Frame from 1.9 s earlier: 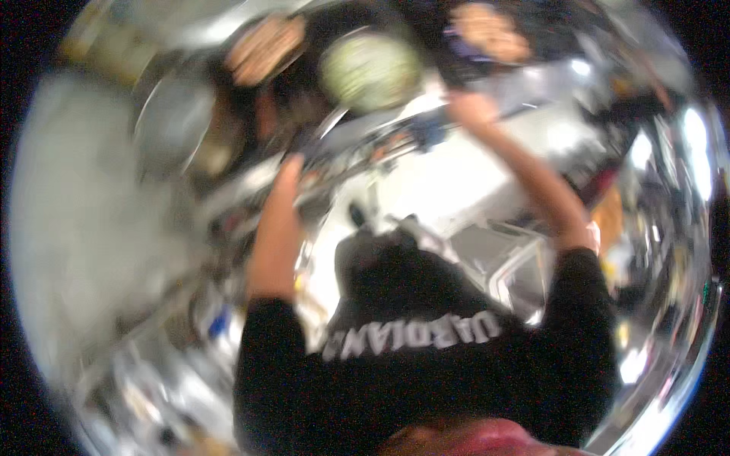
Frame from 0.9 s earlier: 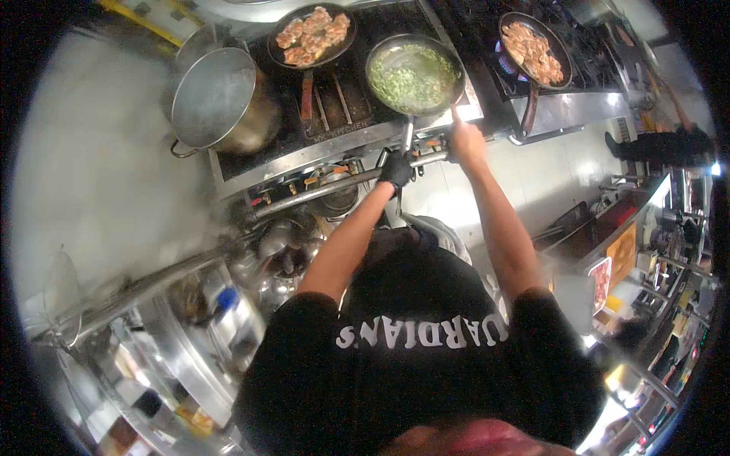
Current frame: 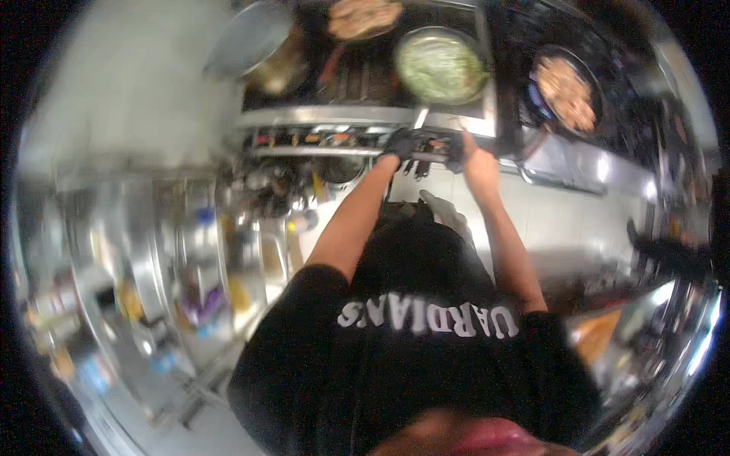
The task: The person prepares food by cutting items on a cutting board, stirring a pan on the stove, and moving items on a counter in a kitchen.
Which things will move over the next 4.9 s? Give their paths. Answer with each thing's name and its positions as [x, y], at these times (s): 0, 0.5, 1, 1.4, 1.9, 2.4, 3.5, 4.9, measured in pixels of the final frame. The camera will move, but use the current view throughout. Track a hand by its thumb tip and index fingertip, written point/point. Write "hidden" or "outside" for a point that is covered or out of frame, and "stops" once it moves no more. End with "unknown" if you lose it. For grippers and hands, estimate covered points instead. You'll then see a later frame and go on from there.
metal stirring utensil: hidden hidden hidden [483, 110] [469, 112] [460, 106] hidden hidden
small blue carton: [206, 331] [206, 331] [188, 314] [218, 258] [424, 54] [430, 42] [455, 69] [511, 128]
left hand: [418, 143]/[412, 132] [259, 263]/[256, 262] [207, 294]/[206, 299] [248, 255]/[243, 248] [415, 51]/[406, 40] [426, 42]/[424, 36] [431, 106]/[428, 97] [295, 247]/[294, 234]
right hand: [469, 153]/[464, 129] [478, 134]/[475, 119] [501, 134]/[498, 115] [482, 147]/[484, 131] [471, 146]/[475, 130] [473, 142]/[476, 126] [472, 71]/[477, 55] [505, 146]/[506, 141]

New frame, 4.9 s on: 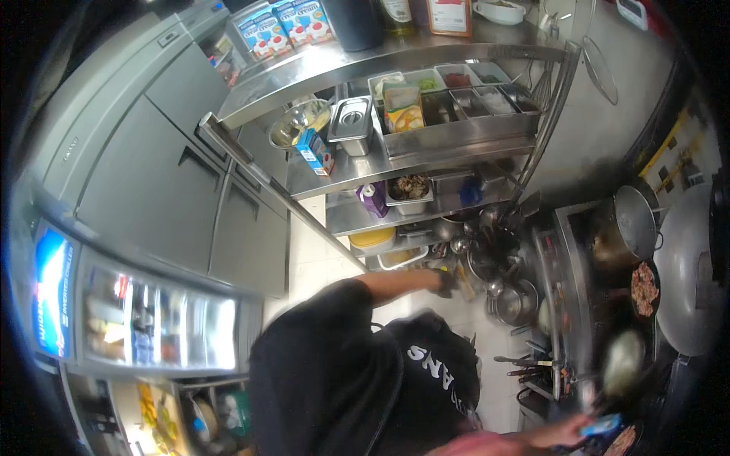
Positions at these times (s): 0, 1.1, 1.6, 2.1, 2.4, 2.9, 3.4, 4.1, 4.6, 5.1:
metal stirring utensil: hidden hidden hidden [607, 387] [598, 382] [601, 389] [594, 396] [611, 401] [617, 383] [599, 393]
left hand: [450, 295]/[458, 288] [549, 370]/[550, 365] [559, 363]/[555, 357] [569, 371]/[563, 366] [565, 389]/[559, 383] [564, 373]/[557, 369] [568, 371]/[564, 365] [551, 394]/[552, 392] [578, 390]/[591, 377] [572, 372]/[569, 367]
right hand: [582, 428]/[584, 426] outside [594, 391]/[589, 384] [585, 400]/[596, 394] [578, 412]/[590, 404] [574, 403]/[588, 393] [568, 416]/[586, 403] [592, 411]/[601, 407] [592, 404]/[602, 398] [579, 410]/[595, 398]

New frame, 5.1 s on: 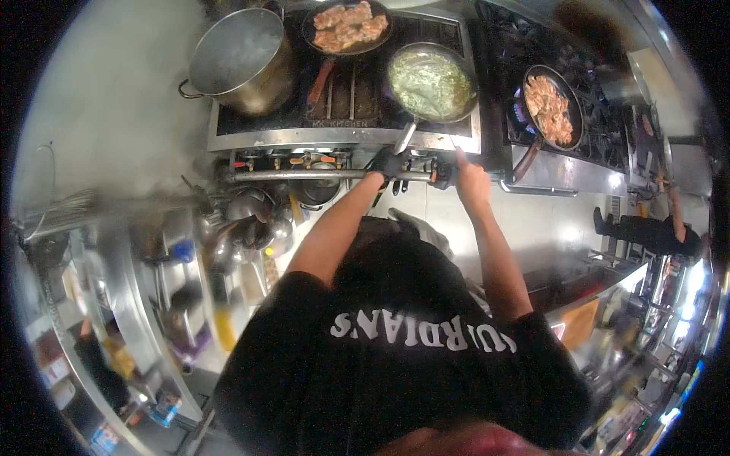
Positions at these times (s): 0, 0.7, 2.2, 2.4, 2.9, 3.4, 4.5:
frying pan of green sauce: [431, 83] [421, 85] [420, 82] [434, 78] [443, 86] [434, 91] [414, 80]
metal stirring utensil: [446, 128] [447, 107] [422, 116] [441, 101] [443, 100] [450, 123] [433, 113]
left hand: [404, 151]/[398, 148] [403, 159]/[394, 159] [411, 155]/[403, 153] [413, 150]/[405, 153] [419, 155]/[410, 158] [391, 162]/[408, 160] [408, 213]/[409, 202]
right hand: [455, 162]/[450, 136] [445, 146]/[446, 128] [460, 167]/[455, 144] [459, 157]/[456, 135] [454, 137]/[452, 119] [464, 152]/[460, 133] [451, 155]/[445, 130]

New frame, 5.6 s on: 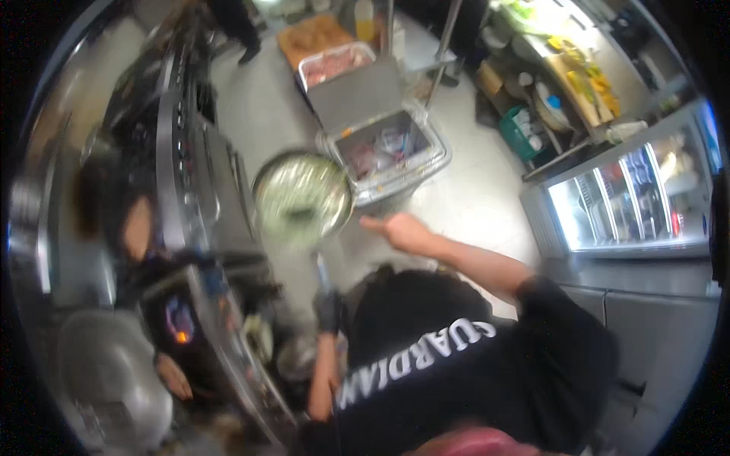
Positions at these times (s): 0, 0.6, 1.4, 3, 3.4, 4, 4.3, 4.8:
frying pan of green sauce: [303, 199] [498, 95] [418, 2] hidden hidden hidden hidden [384, 13]
metal stirring utensil: [331, 219] [504, 136] [441, 17] hidden hidden hidden hidden hidden
red-handled frying pan of meat: [173, 376] [173, 376] [173, 376] [173, 376] [175, 374] [154, 322] [177, 320] [177, 320]
left hand: [332, 288]/[333, 292] [467, 164]/[462, 168] [438, 35]/[442, 39] [248, 359]/[242, 371] [223, 363]/[223, 374] [219, 298]/[215, 306] [250, 289]/[237, 296] [442, 178]/[433, 160]
right hand: [388, 232]/[360, 222] [523, 158]/[520, 144] [529, 124]/[527, 122] [352, 210]/[353, 209] [322, 198]/[322, 198] [425, 237]/[423, 236] [482, 260]/[482, 260] [546, 221]/[547, 219]

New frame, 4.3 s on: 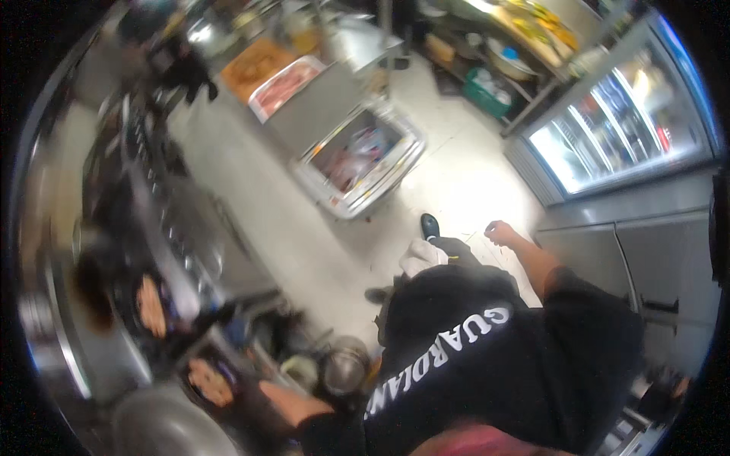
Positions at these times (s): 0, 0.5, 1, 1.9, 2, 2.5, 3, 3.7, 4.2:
steel cleaver: [552, 45] [552, 45] [551, 37] [545, 48] [549, 49] [533, 37] [530, 33] [530, 33] [538, 27]
green-skinned squash piece: [531, 27] [531, 27] [531, 27] [527, 26] [530, 28] [532, 29] [530, 30] [528, 29] [542, 14]
left hand: [270, 332]/[260, 342] [423, 165]/[408, 150] [505, 38]/[500, 31] [525, 25]/[517, 22] [527, 27]/[520, 26] [528, 28]/[520, 23] [525, 29]/[519, 26] [523, 28]/[516, 23] [541, 26]/[536, 15]
right hand: [489, 235]/[490, 234] [544, 174]/[544, 172] [561, 54]/[563, 51] [553, 50]/[555, 54] [555, 50]/[557, 53] [549, 46]/[549, 45] [544, 40]/[545, 40] [545, 40]/[544, 40] [556, 37]/[555, 34]

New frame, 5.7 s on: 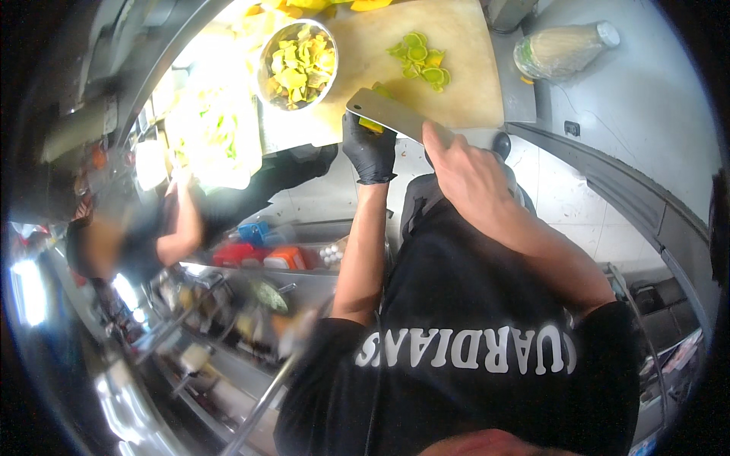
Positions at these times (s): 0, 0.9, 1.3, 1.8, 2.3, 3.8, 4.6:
steel cleaver: [387, 115] [382, 90] [391, 117] [389, 113] [385, 91] [384, 109] [376, 91]
left hand: [393, 117]/[370, 104] [391, 125]/[363, 113] [394, 131]/[376, 114] [394, 129]/[373, 118] [393, 126]/[374, 116] [371, 102]/[377, 103] [367, 106]/[366, 98]
right hand: [446, 157]/[437, 127] [435, 126]/[426, 107] [451, 156]/[438, 128] [444, 152]/[434, 128] [429, 128]/[417, 103] [439, 145]/[424, 117] [432, 130]/[419, 106]

